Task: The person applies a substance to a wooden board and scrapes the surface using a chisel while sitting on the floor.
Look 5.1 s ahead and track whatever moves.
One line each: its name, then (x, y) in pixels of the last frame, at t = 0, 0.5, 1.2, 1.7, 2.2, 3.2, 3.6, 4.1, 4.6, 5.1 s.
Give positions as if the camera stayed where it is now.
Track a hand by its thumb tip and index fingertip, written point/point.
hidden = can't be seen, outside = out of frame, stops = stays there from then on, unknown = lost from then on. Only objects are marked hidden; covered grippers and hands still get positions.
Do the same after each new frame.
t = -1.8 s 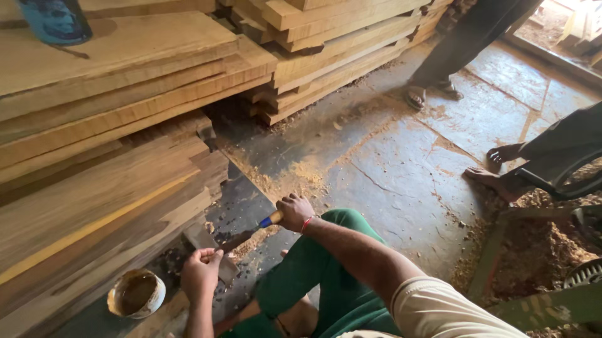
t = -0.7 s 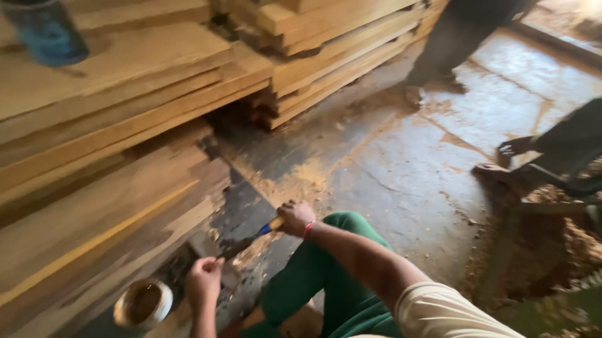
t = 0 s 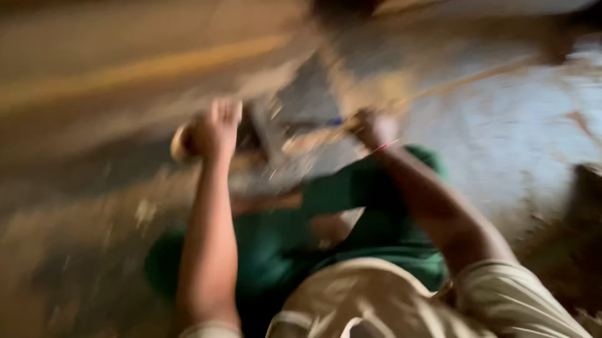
chisel with wooden handle and blue collar: (334, 122) (342, 136) (327, 130) (315, 138) (304, 146) (301, 138) (303, 134) (298, 117) (314, 127) (298, 130)
left hand: (236, 107)/(225, 114) (216, 139)/(215, 141) (260, 139)/(266, 137) (295, 153)/(289, 136) (301, 128)/(300, 120) (301, 126)/(298, 117) (301, 121)/(300, 112) (297, 103)/(293, 93) (315, 113)/(313, 100) (299, 117)/(296, 107)
right hand: (347, 134)/(359, 123) (347, 143)/(359, 130) (336, 140)/(349, 127) (333, 148)/(341, 135) (482, 134)/(449, 143) outside/(595, 201) outside/(583, 201) outside/(597, 220) outside/(585, 237) (523, 247)/(520, 235)

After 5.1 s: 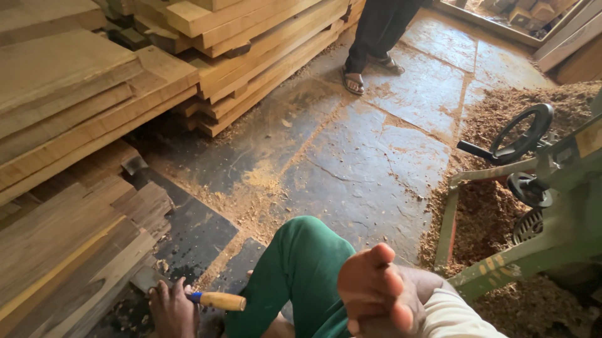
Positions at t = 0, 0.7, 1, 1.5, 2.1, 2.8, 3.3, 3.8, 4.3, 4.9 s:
chisel with wooden handle and blue collar: (194, 298) (189, 297) (194, 292) (202, 292) (195, 293) (191, 298) (188, 299) (200, 287) (224, 255) (219, 264)
left hand: (187, 286)/(180, 278) (185, 291)/(177, 281) (188, 283)/(180, 276) (196, 280)/(186, 273) (186, 282)/(178, 279) (182, 287)/(171, 284) (178, 287)/(168, 284) (183, 286)/(180, 280) (182, 285)/(148, 283) (168, 290)/(166, 292)
right hand: (351, 327)/(348, 314) (308, 309)/(306, 295) (470, 244)/(433, 204) (456, 250)/(414, 216) (405, 308)/(373, 264) (380, 303)/(349, 266) (336, 320)/(318, 295) (234, 302)/(217, 259) (251, 251)/(241, 241) (250, 252)/(240, 246)

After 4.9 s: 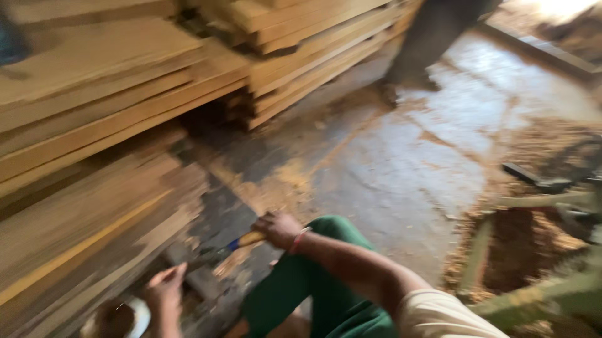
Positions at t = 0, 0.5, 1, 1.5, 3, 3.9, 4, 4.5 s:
chisel with wooden handle and blue collar: (233, 245) (243, 262) (234, 269) (226, 261) (235, 268) (238, 252) (236, 256) (241, 256)
left hand: (182, 264)/(180, 266) (155, 287)/(158, 287) outside outside (186, 302)/(184, 301) (215, 304)/(207, 295) (244, 305)/(210, 288) (252, 301)/(210, 285)
right hand: (264, 236)/(254, 229) (256, 264)/(258, 253) (250, 271)/(250, 257) (248, 261)/(245, 249) (249, 264)/(246, 255) (223, 275)/(214, 270) (220, 281)/(209, 273) (223, 278)/(215, 278)

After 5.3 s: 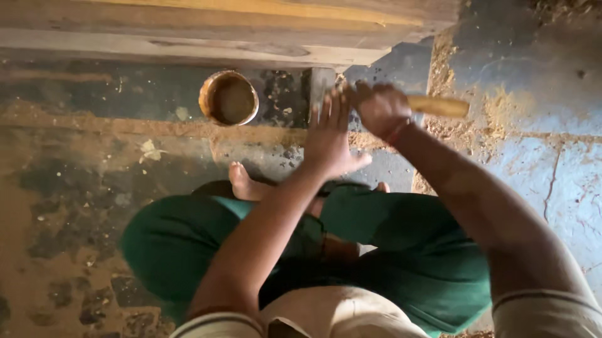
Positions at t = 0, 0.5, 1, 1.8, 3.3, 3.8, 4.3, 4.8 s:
chisel with wooden handle and blue collar: (397, 102) (404, 116) (389, 104) (390, 133) (392, 78) (436, 193) (392, 166) (373, 153)
left hand: (367, 157)/(342, 93) (374, 179)/(347, 116) (353, 163)/(329, 96) (361, 179)/(337, 114) (356, 137)/(340, 79) (366, 183)/(351, 159) (323, 155)/(312, 152) (307, 132)/(300, 137)
right hand: (352, 97)/(348, 91) (362, 114)/(352, 104) (348, 93)/(343, 82) (344, 130)/(343, 119) (347, 93)/(348, 84) (388, 188)/(402, 166) (357, 176)/(358, 159) (349, 170)/(351, 149)

